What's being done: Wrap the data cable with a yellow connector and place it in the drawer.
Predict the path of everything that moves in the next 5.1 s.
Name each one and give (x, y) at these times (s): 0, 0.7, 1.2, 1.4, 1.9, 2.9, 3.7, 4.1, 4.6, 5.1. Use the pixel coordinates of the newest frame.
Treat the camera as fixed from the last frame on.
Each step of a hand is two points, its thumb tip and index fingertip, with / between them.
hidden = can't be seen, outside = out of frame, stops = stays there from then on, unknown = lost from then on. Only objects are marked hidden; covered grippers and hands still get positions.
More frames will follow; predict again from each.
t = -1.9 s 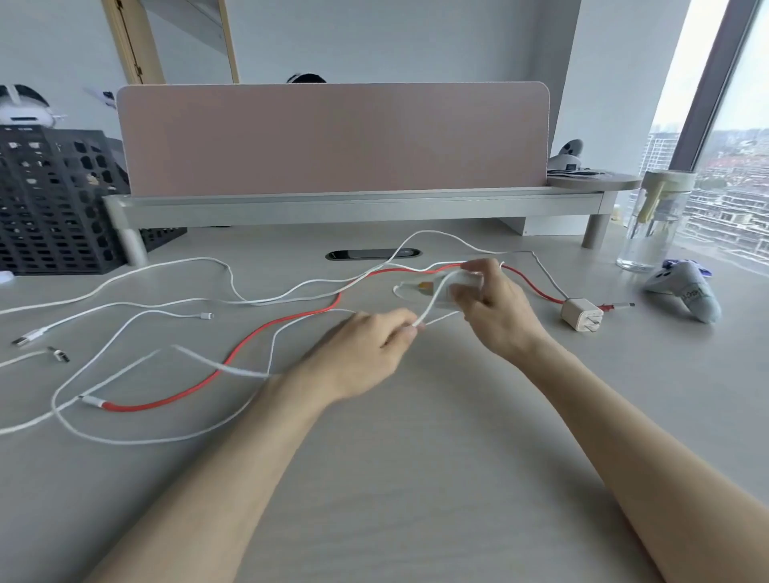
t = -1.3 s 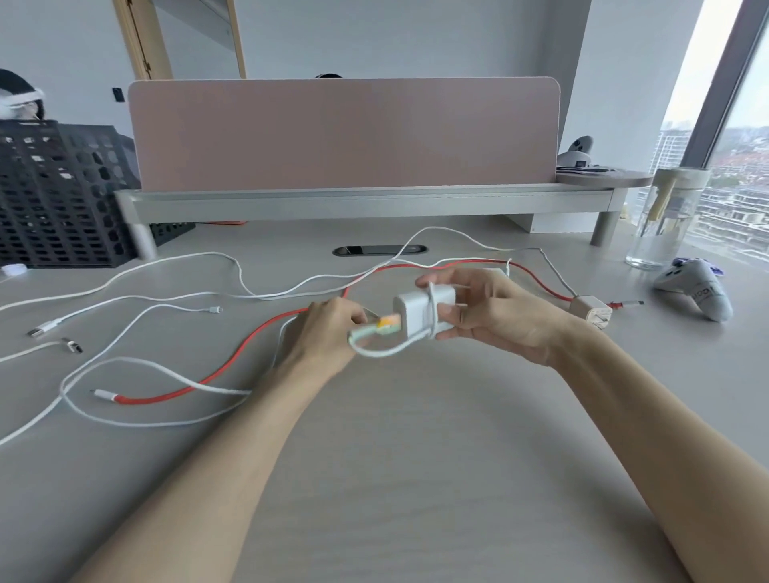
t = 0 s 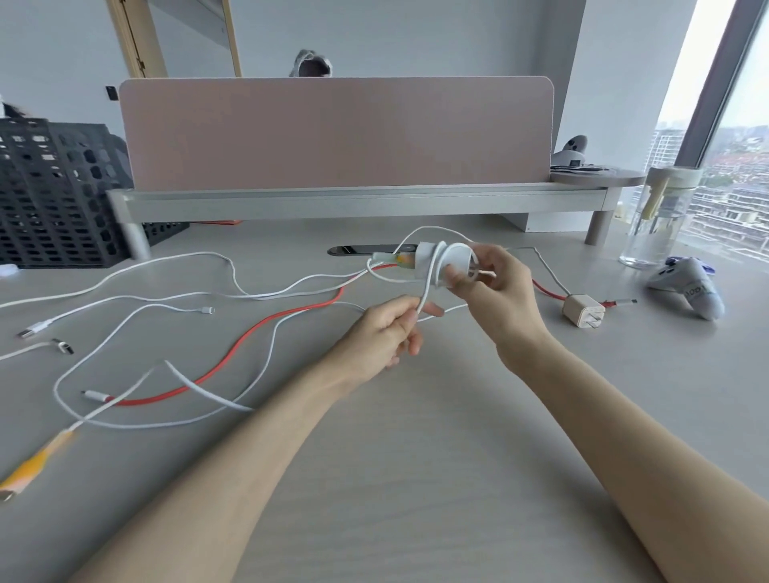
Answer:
white charger and cable with yellow connectors: (440, 262) (413, 312) (402, 329) (399, 323) (406, 308) (446, 254) (413, 320) (388, 313) (424, 276) (435, 260)
left hand: (414, 307)/(440, 315) (399, 326)/(389, 331) (368, 307)/(383, 321) (373, 302)/(383, 319) (379, 286)/(395, 292) (411, 301)/(443, 291) (387, 320)/(380, 330) (374, 272)/(368, 298) (389, 270)/(405, 262) (393, 284)/(404, 311)
right hand: (449, 269)/(454, 256) (428, 303)/(404, 284) (417, 321)/(395, 295) (416, 317)/(400, 291) (415, 316)/(415, 292) (451, 265)/(459, 260) (427, 306)/(428, 323) (392, 317)/(406, 303) (425, 277)/(448, 279) (452, 243)/(444, 261)

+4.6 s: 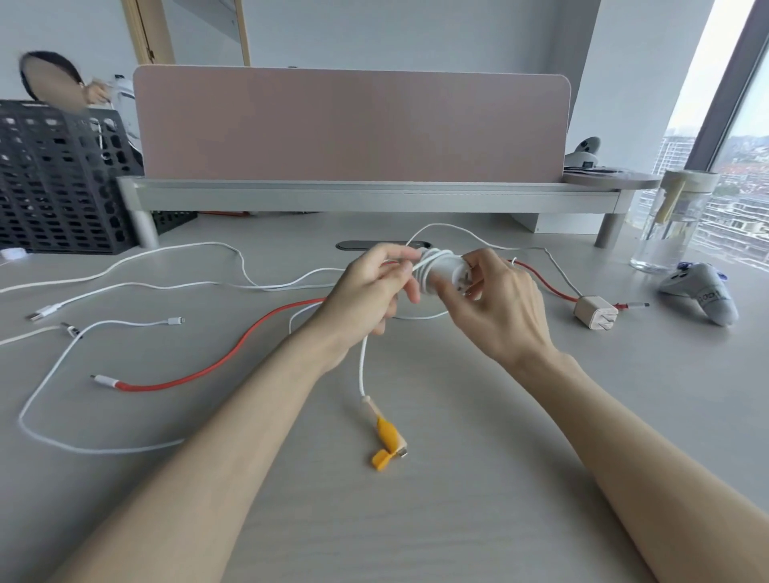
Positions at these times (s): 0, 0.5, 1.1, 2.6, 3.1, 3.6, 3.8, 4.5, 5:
white charger and cable with yellow connectors: (439, 272) (451, 255) (452, 257) (443, 283) (437, 281) (426, 283) (419, 287) (420, 292) (432, 291)
left hand: (404, 263)/(420, 257) (407, 278)/(417, 306) (424, 291)/(422, 320) (403, 299)/(410, 295) (395, 301)/(397, 296) (397, 298)/(383, 288) (387, 302)/(375, 290) (387, 299)/(380, 295) (396, 291)/(397, 292)
right hand: (440, 272)/(462, 275) (469, 239)/(459, 257) (469, 248)/(453, 247) (451, 271)/(463, 272) (445, 269)/(456, 269) (425, 277)/(445, 274) (413, 287)/(436, 278) (416, 286)/(439, 282) (434, 275)/(450, 279)

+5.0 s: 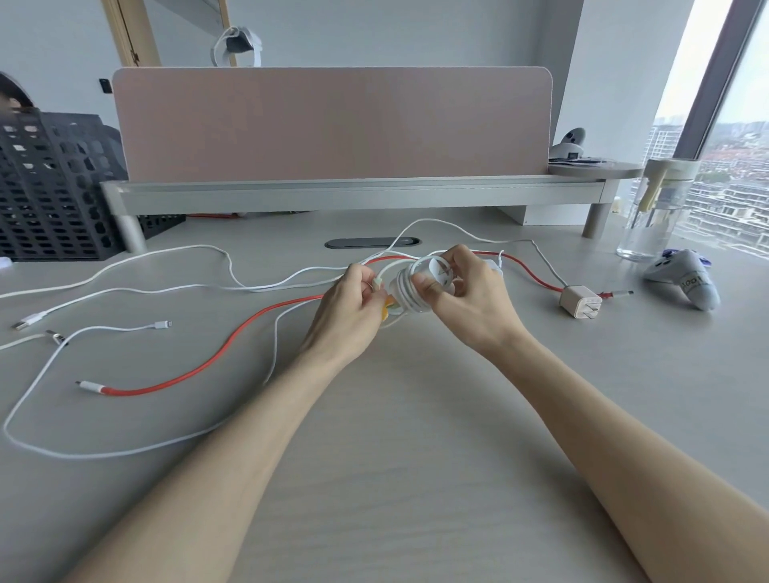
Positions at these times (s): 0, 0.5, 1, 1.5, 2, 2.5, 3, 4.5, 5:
white charger and cable with yellow connectors: (416, 286) (421, 286) (417, 285) (428, 274) (435, 272) (440, 273) (536, 288) outside outside
left hand: (381, 287)/(382, 288) (393, 286)/(388, 287) (388, 314)/(386, 305) (388, 284)/(388, 281) (392, 285)/(369, 281) (387, 281)/(374, 278) (522, 296)/(529, 297) outside outside
right hand: (417, 269)/(434, 273) (427, 268)/(438, 280) (423, 268)/(437, 272) (442, 251)/(451, 274) (451, 254)/(442, 271) (456, 259)/(444, 266) (549, 284)/(532, 284) outside outside

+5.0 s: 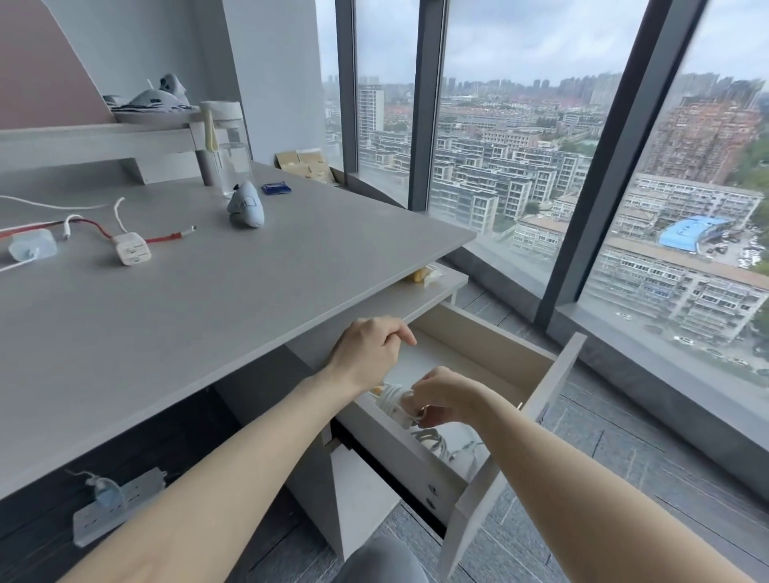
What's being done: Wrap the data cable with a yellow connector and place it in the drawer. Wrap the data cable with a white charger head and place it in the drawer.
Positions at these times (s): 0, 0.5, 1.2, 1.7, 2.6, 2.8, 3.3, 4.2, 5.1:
white charger and cable with yellow connectors: (395, 405) (378, 403) (388, 418) hidden hidden hidden hidden hidden hidden
white data cable with white charger head: (32, 245) (32, 245) (32, 245) (32, 245) (5, 239) outside (6, 230) outside outside
left hand: (386, 333)/(412, 341) (369, 341)/(389, 356) (384, 320)/(399, 319) (81, 227)/(115, 274) outside outside outside outside outside
right hand: (413, 411)/(415, 405) (405, 412)/(406, 407) (444, 330)/(431, 338) (186, 205)/(175, 277) outside/(14, 253) outside/(12, 241) outside outside outside

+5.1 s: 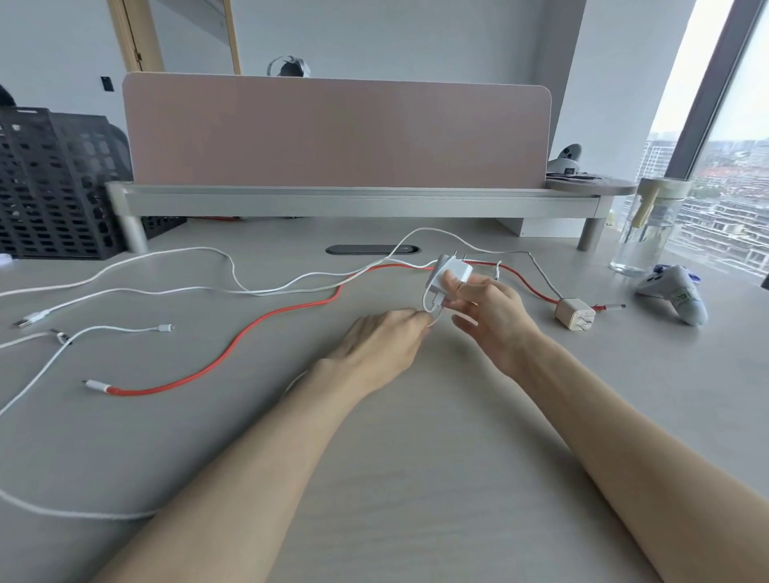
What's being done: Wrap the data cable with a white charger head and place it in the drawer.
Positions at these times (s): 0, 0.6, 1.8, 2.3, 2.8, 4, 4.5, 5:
white data cable with white charger head: (448, 276) (433, 292) (427, 283) (448, 282) (422, 308) (418, 294) (451, 276) (423, 305)
left hand: (427, 324)/(428, 322) (403, 297)/(396, 299) (396, 320)/(411, 326) (436, 322)/(418, 326) (389, 273)/(383, 286) (399, 306)/(412, 316) (451, 310)/(433, 321) (401, 271)/(390, 279)
right hand: (444, 279)/(444, 278) (427, 306)/(433, 285) (429, 287)/(423, 291) (443, 285)/(450, 281) (425, 315)/(420, 298) (424, 297)/(412, 294) (449, 279)/(455, 274) (428, 310)/(420, 291)

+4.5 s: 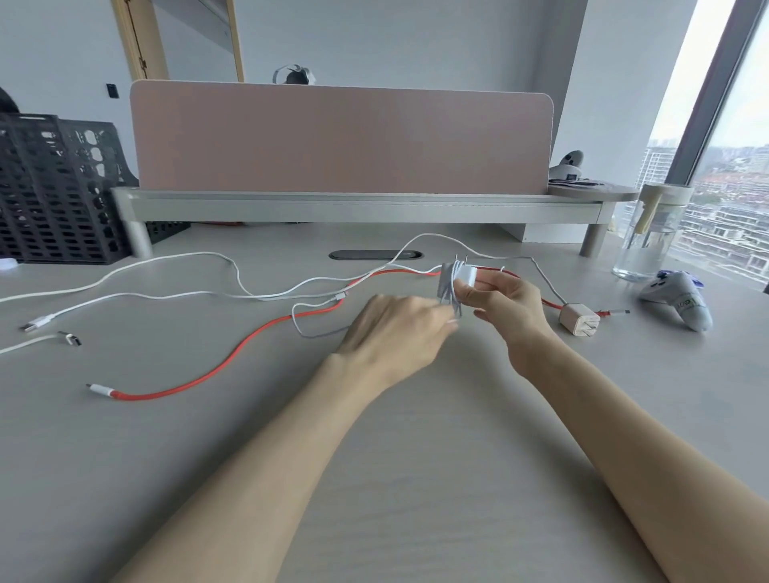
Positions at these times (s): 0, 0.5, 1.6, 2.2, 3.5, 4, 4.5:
white data cable with white charger head: (455, 281) (428, 310) (472, 282) (425, 306) (441, 292) (449, 285) (483, 271)
left hand: (456, 316)/(438, 327) (406, 276)/(395, 285) (463, 326)/(438, 333) (391, 285)/(399, 289) (423, 320)/(439, 338) (430, 318)/(443, 338) (424, 281)/(441, 284)
right hand: (453, 285)/(459, 279) (433, 315)/(424, 296) (475, 280)/(472, 278) (430, 311)/(418, 292) (447, 302)/(426, 289) (454, 299)/(441, 295) (483, 282)/(470, 268)

